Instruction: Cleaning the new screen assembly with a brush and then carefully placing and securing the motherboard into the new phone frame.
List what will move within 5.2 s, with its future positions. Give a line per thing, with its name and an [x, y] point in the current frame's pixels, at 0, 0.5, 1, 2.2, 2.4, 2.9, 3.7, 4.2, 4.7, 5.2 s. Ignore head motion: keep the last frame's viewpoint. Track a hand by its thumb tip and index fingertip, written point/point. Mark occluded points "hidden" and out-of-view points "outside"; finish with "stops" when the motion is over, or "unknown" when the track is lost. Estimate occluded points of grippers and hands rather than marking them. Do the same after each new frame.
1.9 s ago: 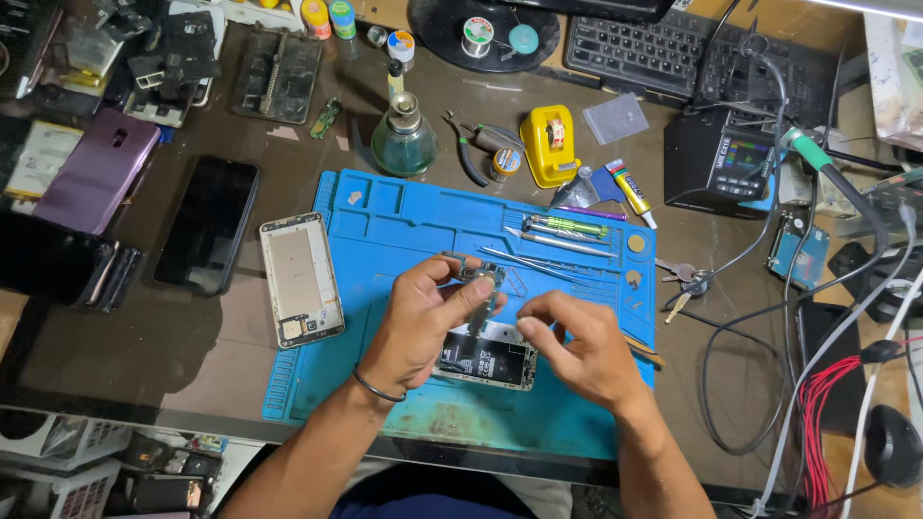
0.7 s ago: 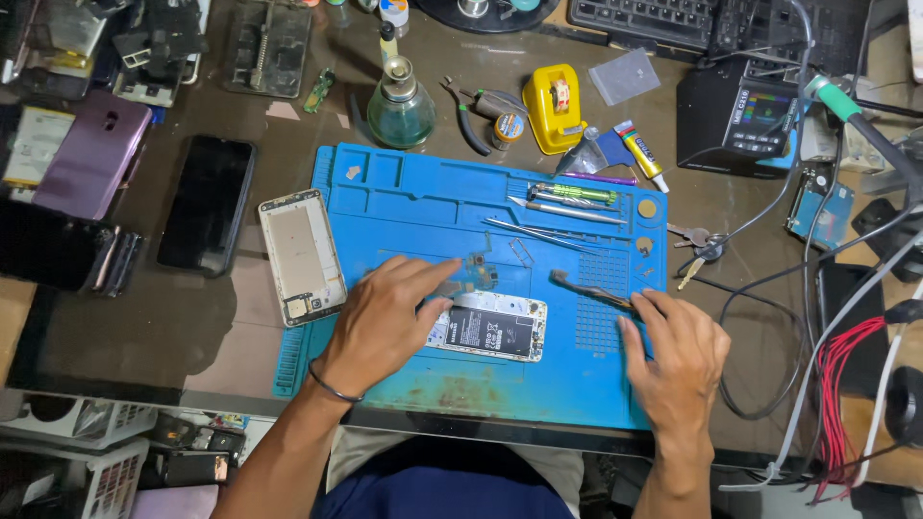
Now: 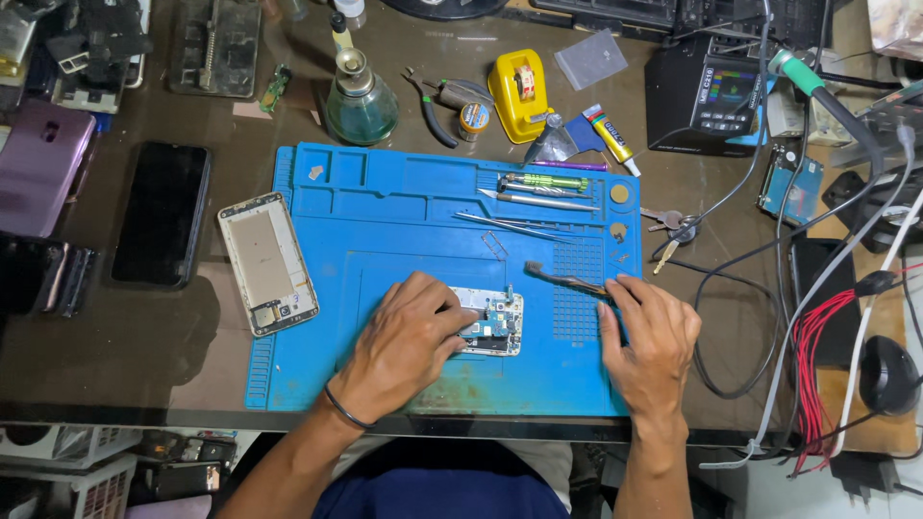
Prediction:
teal phone motherboard: [480, 327] [463, 334] [385, 257] [359, 195] [362, 190] [384, 204] [367, 214] stops
white phone frame with battery: [470, 320] [463, 324] [386, 246] [359, 187] [361, 182] [381, 195] [369, 200] stops
gold phone back cover: [268, 264] [268, 264] [268, 264] [268, 264] [268, 264] [268, 264] [238, 260] [406, 307] [480, 323] [482, 318]
toothbrush-style cleaning brush: [588, 288] [582, 292] [577, 296] [459, 308] [446, 281] [424, 317] [545, 344] [568, 344] [555, 347] [551, 324]
left hand: [461, 345]/[470, 326] [451, 365]/[457, 317] [387, 281]/[370, 235] [356, 226]/[342, 174] [362, 221]/[344, 169] [380, 229]/[367, 191] [319, 269]/[225, 229] [413, 352]/[379, 261] [456, 392]/[423, 317] [459, 380]/[434, 315]
right hand: [601, 300]/[609, 285] [600, 306]/[605, 285] [602, 305]/[599, 288] [502, 330]/[482, 295] [493, 299]/[470, 265] [470, 326]/[449, 298] [561, 355]/[564, 327] [573, 354]/[570, 328] [567, 368]/[558, 342] [565, 345]/[553, 317]

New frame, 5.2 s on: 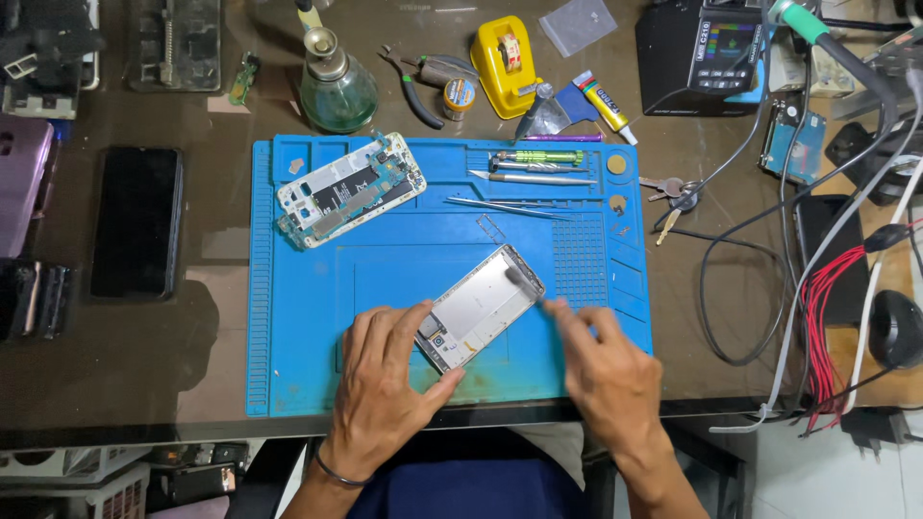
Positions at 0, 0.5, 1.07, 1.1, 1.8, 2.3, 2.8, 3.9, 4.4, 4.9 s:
toothbrush-style cleaning brush: [551, 308] [529, 302] [509, 317] [499, 320] [463, 363] [459, 348] [497, 379] [483, 353] [478, 365] [484, 357]
left hand: [460, 370]/[429, 305] [457, 363]/[426, 312] [464, 381]/[408, 313] [464, 382]/[408, 314] [454, 376]/[400, 299] [456, 373]/[397, 298] [459, 379]/[400, 298] stops
right hand: [567, 326]/[553, 298] [556, 320]/[534, 293] [524, 334]/[510, 311] [519, 336]/[504, 313] [485, 371]/[459, 351] [495, 361]/[464, 343] [531, 392]/[500, 374] [503, 373]/[487, 345] [512, 373]/[479, 359] [506, 369]/[491, 353]

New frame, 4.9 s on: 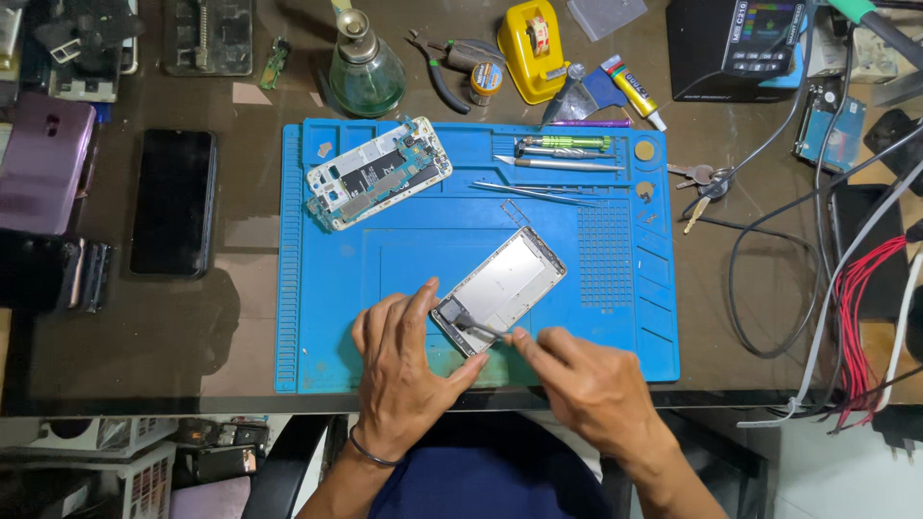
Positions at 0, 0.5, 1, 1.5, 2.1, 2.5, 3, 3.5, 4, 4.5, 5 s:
toothbrush-style cleaning brush: [509, 339] [513, 351] [524, 362] [541, 357] [570, 337] [594, 307] [589, 301] [602, 297] [593, 283] [590, 279] [610, 306]
left hand: [484, 353]/[433, 282] [485, 355]/[435, 283] [480, 358]/[438, 291] [485, 352]/[443, 296] [483, 350]/[446, 297] [483, 348]/[449, 299] [482, 350]/[448, 289] [507, 340]/[477, 266] stops
right hand: [530, 351]/[516, 335] [545, 363]/[516, 343] [556, 374]/[523, 357] [567, 369]/[542, 350] [593, 349]/[569, 329] [613, 324]/[596, 301] [608, 320]/[595, 296] [622, 303]/[605, 290] [609, 292]/[596, 276] [602, 292]/[594, 272] [625, 332]/[615, 302]

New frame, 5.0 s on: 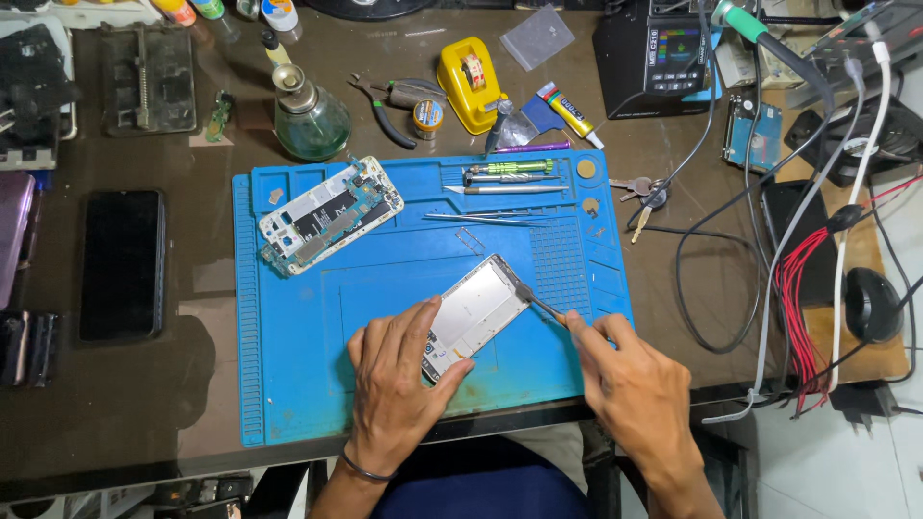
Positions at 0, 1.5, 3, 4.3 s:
toothbrush-style cleaning brush: [567, 321] [550, 295] [552, 311] [563, 342]
left hand: [474, 361]/[437, 303] [474, 361]/[440, 303] [473, 361]/[436, 301] [468, 355]/[457, 311]
right hand: [583, 345]/[570, 317] [558, 311]/[545, 283] [566, 341]/[554, 304] [576, 367]/[561, 334]

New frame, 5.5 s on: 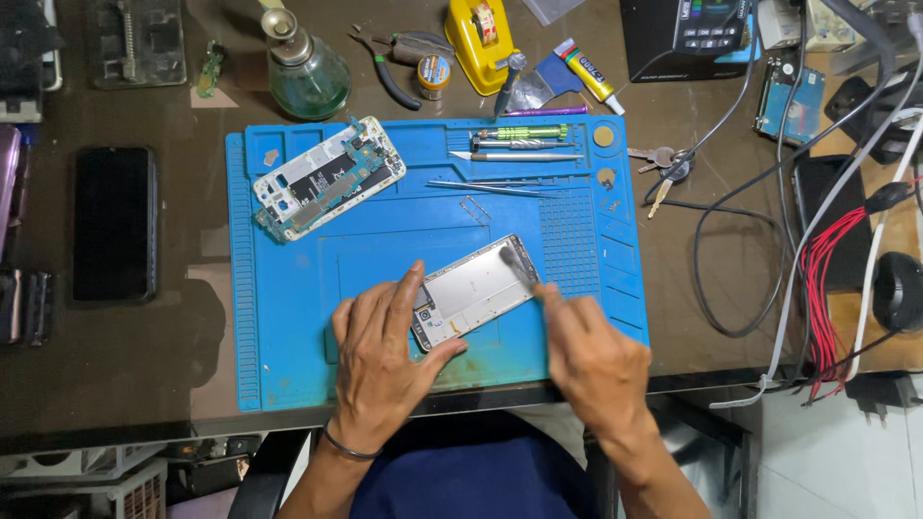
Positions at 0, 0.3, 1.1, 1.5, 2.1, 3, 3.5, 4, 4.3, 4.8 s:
gold phone back cover: [473, 293] [468, 294] [449, 303] [454, 297] [452, 297] [444, 294] [438, 296] [436, 298] [430, 308] [416, 320]
toothbrush-style cleaning brush: [545, 294] [538, 285] [551, 249] [551, 249] [566, 263] [478, 309] [454, 294] [563, 264] [574, 267] [591, 273]
left hand: [467, 344]/[418, 268] [453, 349]/[408, 274] [371, 335]/[338, 298] [375, 347]/[365, 289] [412, 361]/[381, 276] [412, 346]/[383, 273] [416, 352]/[367, 259] [415, 351]/[374, 263] [410, 353]/[381, 274] [405, 359]/[365, 269]
right hand: [554, 311]/[540, 282] [546, 307]/[536, 278] [533, 275]/[517, 277] [543, 283]/[525, 284] [551, 260]/[554, 231] [505, 314]/[471, 297] [475, 299]/[452, 280] [578, 280]/[561, 252] [595, 275]/[576, 256] [492, 331]/[487, 269]

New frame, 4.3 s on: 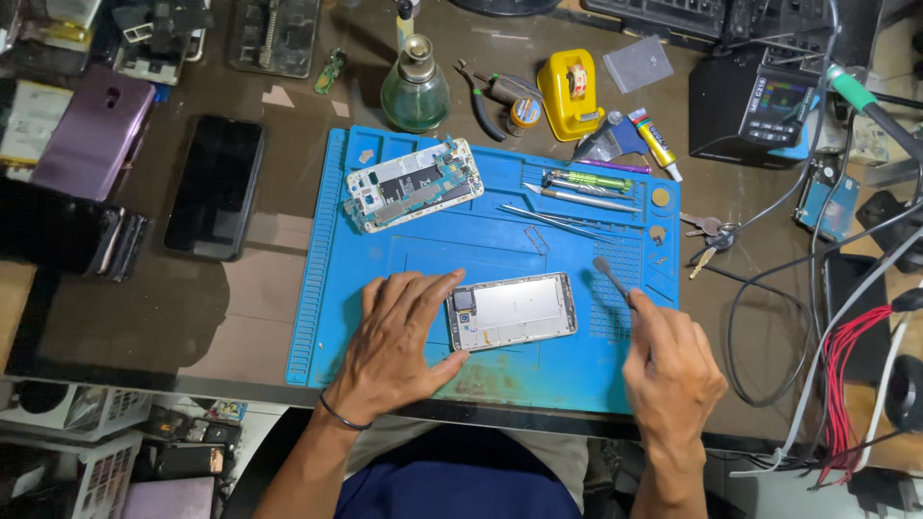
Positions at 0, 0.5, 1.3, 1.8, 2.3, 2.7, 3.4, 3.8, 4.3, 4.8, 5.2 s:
teal phone motherboard: [414, 198] [414, 198] [425, 199] [390, 226] [411, 268] [550, 306] [527, 325] [524, 315] [626, 327] [588, 350] [560, 351]
white phone frame with battery: [415, 185] [415, 185] [421, 187] [382, 213] [400, 255] [535, 305] [549, 314] stops
gold phone back cover: [511, 311] [501, 318] [504, 321] [468, 322] [440, 311] [385, 282] stops
left hand: [464, 355]/[460, 276] [467, 358]/[455, 266] [419, 224]/[411, 143] [393, 260]/[348, 169] [417, 301]/[362, 209] [546, 363]/[496, 253] [442, 315]/[451, 272] [445, 303]/[444, 272] [529, 368]/[521, 353] [580, 392]/[576, 338] [500, 350]/[538, 338]
right hand: [646, 315]/[633, 294] [543, 350]/[554, 290] [534, 359]/[532, 295] [467, 351]/[488, 294] [443, 322]/[447, 270] [570, 306]/[558, 277] [561, 311]/[556, 281] [538, 332]/[551, 326] [626, 346]/[662, 325] [607, 383]/[614, 336] [563, 383]/[572, 354]

